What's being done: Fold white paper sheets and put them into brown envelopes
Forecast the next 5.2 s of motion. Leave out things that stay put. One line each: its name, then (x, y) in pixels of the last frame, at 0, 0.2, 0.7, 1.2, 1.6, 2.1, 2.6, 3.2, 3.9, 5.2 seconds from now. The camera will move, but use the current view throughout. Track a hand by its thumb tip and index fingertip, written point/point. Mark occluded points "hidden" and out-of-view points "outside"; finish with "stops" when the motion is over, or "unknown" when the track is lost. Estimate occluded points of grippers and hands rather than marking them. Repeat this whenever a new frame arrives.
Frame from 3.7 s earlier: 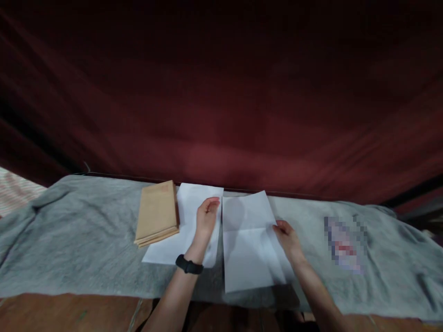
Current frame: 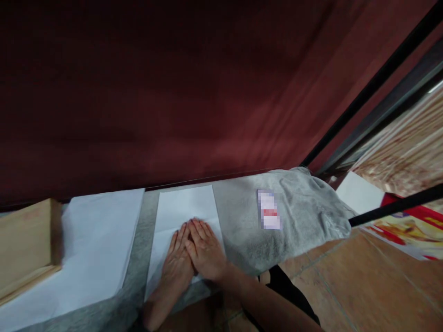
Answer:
left hand: (191, 248)/(194, 226) (189, 256)/(191, 234) (196, 261)/(199, 241) (198, 261)/(198, 241) (197, 262)/(195, 240) (193, 240)/(188, 223) (191, 234)/(193, 216) (173, 223)/(166, 210) (192, 253)/(187, 232) (192, 254)/(194, 233)
right hand: (187, 242)/(189, 222) (191, 251)/(194, 229) (204, 245)/(206, 224) (198, 256)/(194, 235) (203, 250)/(203, 228) (205, 235)/(210, 215) (195, 236)/(195, 219) (211, 220)/(215, 206) (203, 249)/(206, 227) (197, 247)/(194, 228)

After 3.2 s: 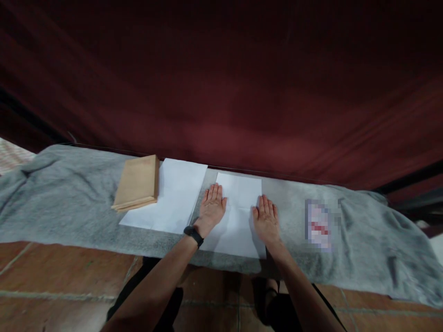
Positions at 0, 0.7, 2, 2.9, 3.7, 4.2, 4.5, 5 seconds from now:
left hand: (224, 199)/(220, 187) (236, 229)/(235, 211) (236, 230)/(240, 214) (235, 195)/(237, 185) (220, 189)/(215, 179) (233, 211)/(237, 195) (234, 211)/(231, 196) (224, 213)/(220, 196)
right hand: (256, 209)/(261, 198) (245, 230)/(251, 213) (241, 227)/(241, 210) (238, 194)/(239, 187) (259, 194)/(265, 186) (239, 209)/(239, 197) (245, 211)/(247, 198) (254, 217)/(260, 203)

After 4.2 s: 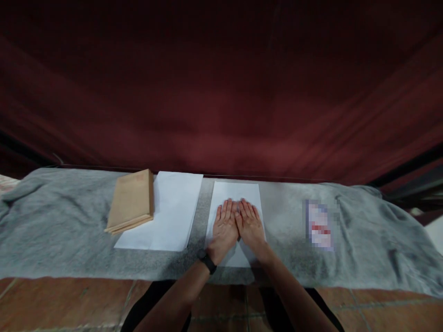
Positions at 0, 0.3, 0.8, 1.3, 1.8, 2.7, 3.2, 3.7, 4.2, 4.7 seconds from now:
white paper sheet: (236, 220) (236, 220) (237, 219) (236, 219) (237, 218) (236, 219) (237, 219) (237, 220) (237, 219) (239, 212)
left hand: (233, 220)/(236, 203) (234, 220)/(229, 204) (224, 223)/(219, 206) (236, 244)/(239, 224) (227, 236)/(220, 217) (239, 234)/(241, 217) (223, 226)/(218, 209) unknown
right hand: (238, 217)/(238, 204) (245, 219)/(246, 204) (254, 224)/(260, 209) (240, 244)/(242, 224) (250, 239)/(256, 220) (243, 231)/(242, 216) (254, 228)/(257, 212) (263, 219)/(260, 211) (264, 214)/(261, 212) (263, 210)/(260, 208)

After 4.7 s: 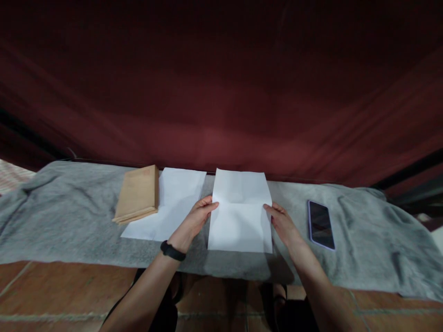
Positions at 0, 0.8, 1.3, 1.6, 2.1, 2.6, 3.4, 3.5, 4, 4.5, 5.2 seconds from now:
white paper sheet: (240, 207) (245, 190) (241, 219) (240, 221) (241, 225) (239, 229) (240, 229) (239, 231) (240, 230) (239, 228) (247, 224)
left hand: (222, 205)/(220, 205) (221, 202)/(216, 201) (217, 235)/(222, 227) (212, 235)/(220, 228) (239, 222)/(239, 207) (234, 211)/(237, 198) (231, 218)/(229, 201) (240, 233)/(241, 214) (237, 242)/(238, 222) (230, 242)/(229, 222) (231, 260)/(252, 252)
right hand: (264, 207)/(261, 206) (270, 201)/(269, 198) unknown

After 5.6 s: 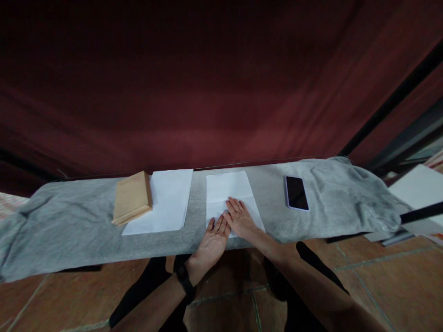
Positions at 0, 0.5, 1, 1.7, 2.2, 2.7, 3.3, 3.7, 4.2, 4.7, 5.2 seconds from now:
white paper sheet: (230, 202) (230, 204) (230, 205) (231, 203) (230, 203) (230, 203) (231, 203) (231, 204) (229, 190) (228, 191) (228, 194)
left hand: (220, 236)/(232, 224) (220, 241)/(231, 223) (232, 191)/(228, 181) (237, 215)/(238, 202) (240, 230)/(241, 219) (241, 236)/(242, 219) (231, 244)/(236, 223) (209, 230)/(220, 219) (208, 204)/(210, 205) (209, 199)/(208, 191) (209, 203)/(206, 190)
right hand: (226, 213)/(227, 202) (239, 206)/(240, 194) (239, 206)/(239, 194) (240, 206)/(240, 194) (231, 211)/(230, 201) (241, 212)/(238, 199) (253, 206)/(250, 195) (261, 209)/(250, 201) (254, 201)/(251, 203) (252, 195)/(250, 197) (252, 198)/(250, 192)

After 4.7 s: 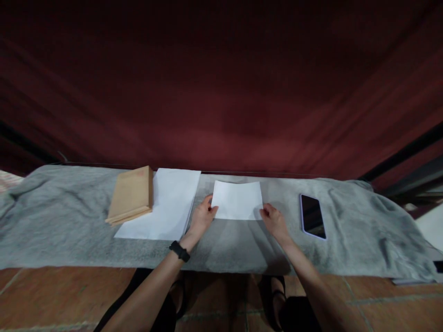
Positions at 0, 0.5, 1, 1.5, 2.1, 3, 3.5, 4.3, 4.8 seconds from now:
left hand: (215, 207)/(215, 198) (214, 212)/(213, 197) (236, 213)/(237, 198) (233, 208)/(234, 193) (224, 204)/(217, 192) (241, 204)/(237, 192) (233, 205)/(236, 192) unknown
right hand: (263, 210)/(259, 211) (262, 214)/(260, 205) (243, 202)/(243, 193) (237, 199)/(235, 192) (245, 203)/(252, 192) (253, 203)/(258, 194) (235, 198)/(235, 191) (249, 202)/(255, 191) (258, 205)/(263, 194)

